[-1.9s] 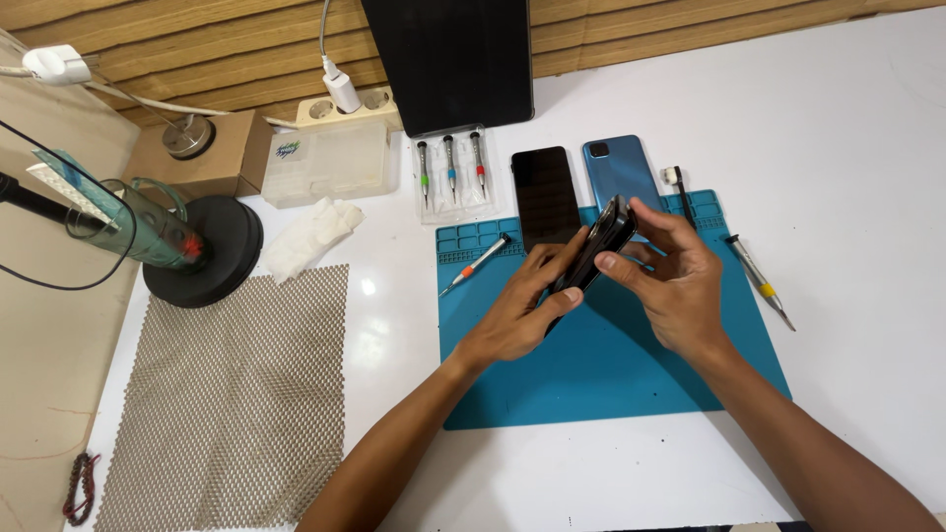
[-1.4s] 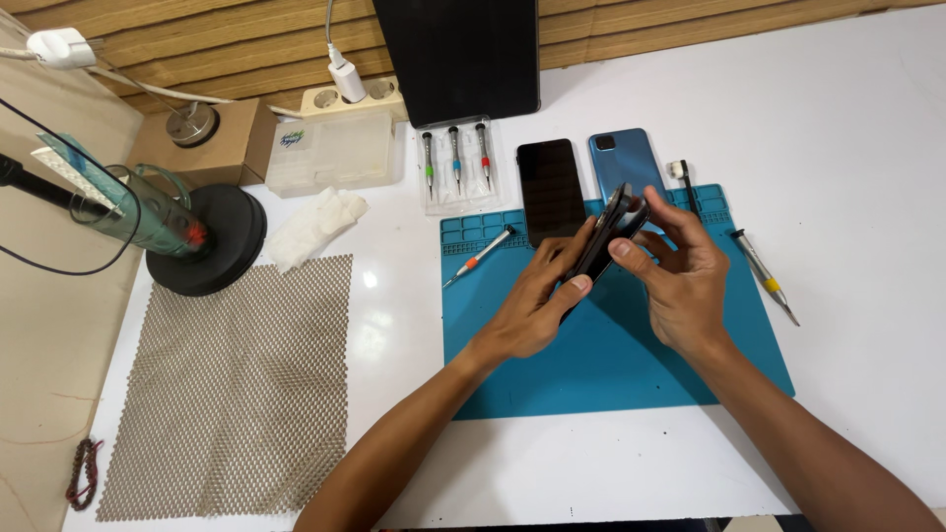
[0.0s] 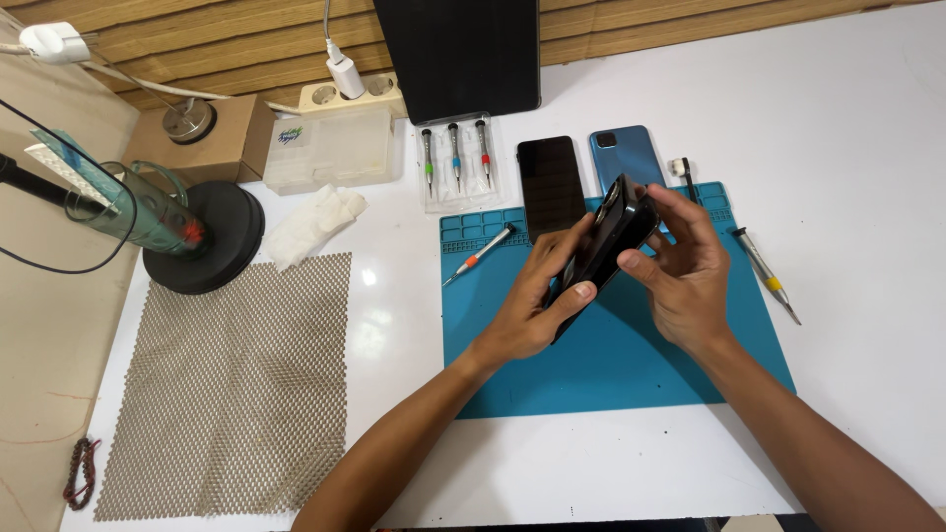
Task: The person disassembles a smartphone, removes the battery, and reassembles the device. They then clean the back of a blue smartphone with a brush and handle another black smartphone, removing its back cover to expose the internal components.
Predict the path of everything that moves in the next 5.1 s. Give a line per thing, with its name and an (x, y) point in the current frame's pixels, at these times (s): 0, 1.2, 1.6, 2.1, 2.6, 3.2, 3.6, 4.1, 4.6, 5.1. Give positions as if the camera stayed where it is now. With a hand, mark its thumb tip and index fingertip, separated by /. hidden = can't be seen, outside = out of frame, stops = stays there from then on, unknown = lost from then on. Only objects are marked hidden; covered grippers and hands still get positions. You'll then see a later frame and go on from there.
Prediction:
black smartphone body: (591, 254) (596, 283) (609, 278) (597, 273) (585, 266) (568, 251) (572, 251) (575, 272) (570, 280) (565, 265)
dark gray phone back cover: (615, 248) hidden hidden (614, 276) (606, 275) (714, 233) (727, 218) (747, 221) (735, 236) (735, 236)
black cleaning brush: (690, 192) (690, 192) (690, 192) (690, 192) (690, 192) (690, 192) (690, 192) (690, 192) (690, 192) (716, 195)
left hand: (591, 290)/(589, 219) (586, 309)/(616, 276) (605, 301)/(576, 235) (603, 299)/(590, 236) (579, 283)/(580, 224) (571, 257)/(578, 222) (569, 255)/(567, 222) (576, 272)/(573, 243) (573, 280)/(565, 253) (576, 280)/(556, 237)
right hand: (621, 258)/(648, 193) (638, 223)/(619, 212) (638, 220)/(638, 219) (632, 237)/(629, 206) (634, 229)/(640, 203) (748, 158)/(689, 165) (751, 155)/(715, 170) (760, 177)/(777, 159) (688, 233)/(714, 214) (702, 216)/(710, 194)

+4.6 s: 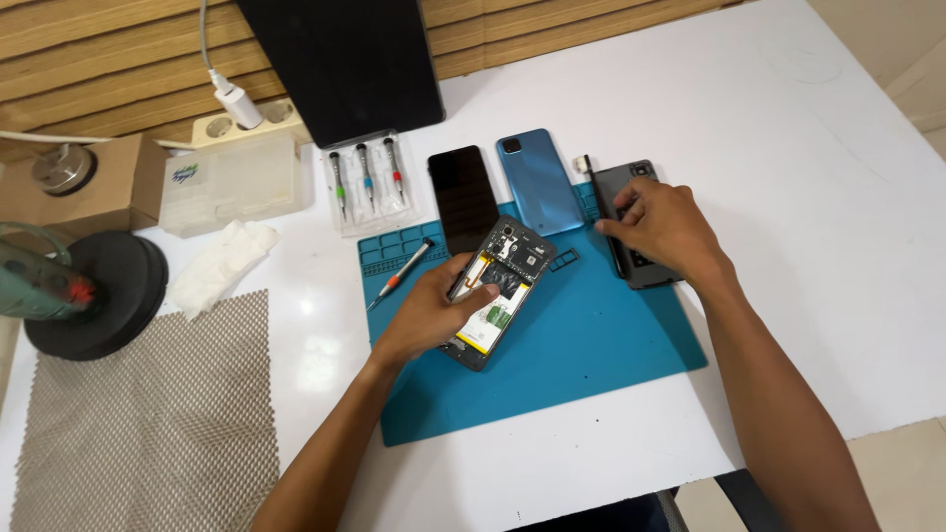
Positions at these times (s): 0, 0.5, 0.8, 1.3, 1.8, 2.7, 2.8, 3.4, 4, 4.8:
black smartphone body: (497, 293) (490, 278) (485, 276) (485, 279) (512, 320) (495, 331) (491, 335) stops
black cleaning brush: (602, 211) (606, 198) (558, 212) (609, 181) (604, 221) (592, 231) stops
orange-banded precision screwdriver: (401, 273) (401, 273) (401, 273) (401, 273) (401, 273) (401, 273) (401, 273) (396, 266) (385, 293) (401, 304)
left hand: (498, 292)/(490, 267) (500, 293)/(479, 252) (496, 292)/(474, 252) (494, 294)/(474, 255) (525, 339)/(512, 288) (485, 357)/(484, 293) (477, 347)/(474, 285) (397, 282)/(393, 272) (410, 306)/(369, 250) (417, 322)/(404, 274)
right hand: (602, 232)/(623, 212) (610, 215)/(615, 194) (577, 242)/(568, 217) (609, 197)/(612, 196) (596, 225)/(610, 213) (543, 370)/(525, 290) (540, 375)/(523, 290) (531, 377)/(516, 294) (518, 389)/(492, 290) (514, 384)/(491, 297)

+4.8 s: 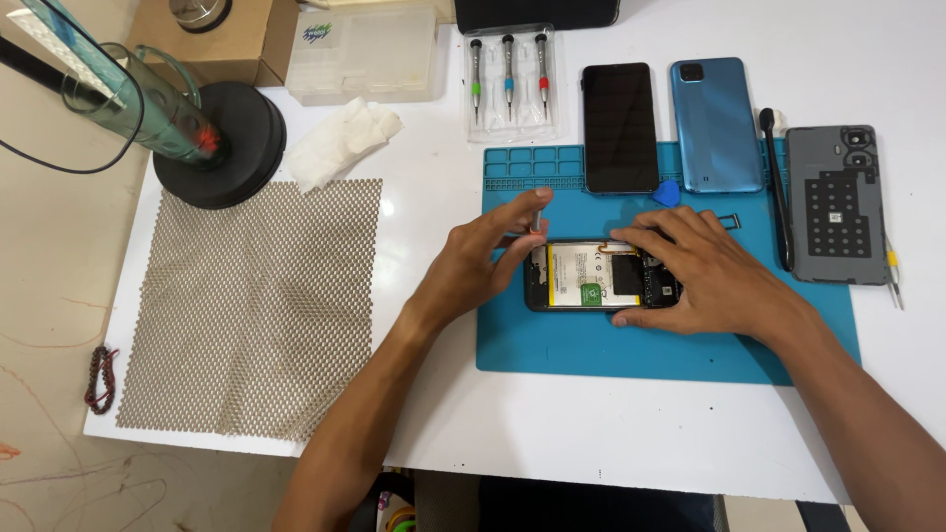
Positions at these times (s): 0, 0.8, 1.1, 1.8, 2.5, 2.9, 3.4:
orange-banded precision screwdriver: (535, 222) (530, 220) (533, 215) (528, 216) (520, 211) (522, 207) (543, 226)
left hand: (538, 245)/(542, 189) (532, 235)/(536, 186) (537, 234)/(536, 184) (536, 237)/(533, 178) (537, 233)/(520, 166) (541, 232)/(515, 165) (542, 247)/(545, 190)
right hand: (622, 335)/(615, 236) (622, 337)/(616, 238) (618, 343)/(616, 234) (522, 294)/(538, 220) (523, 298)/(543, 226) stops

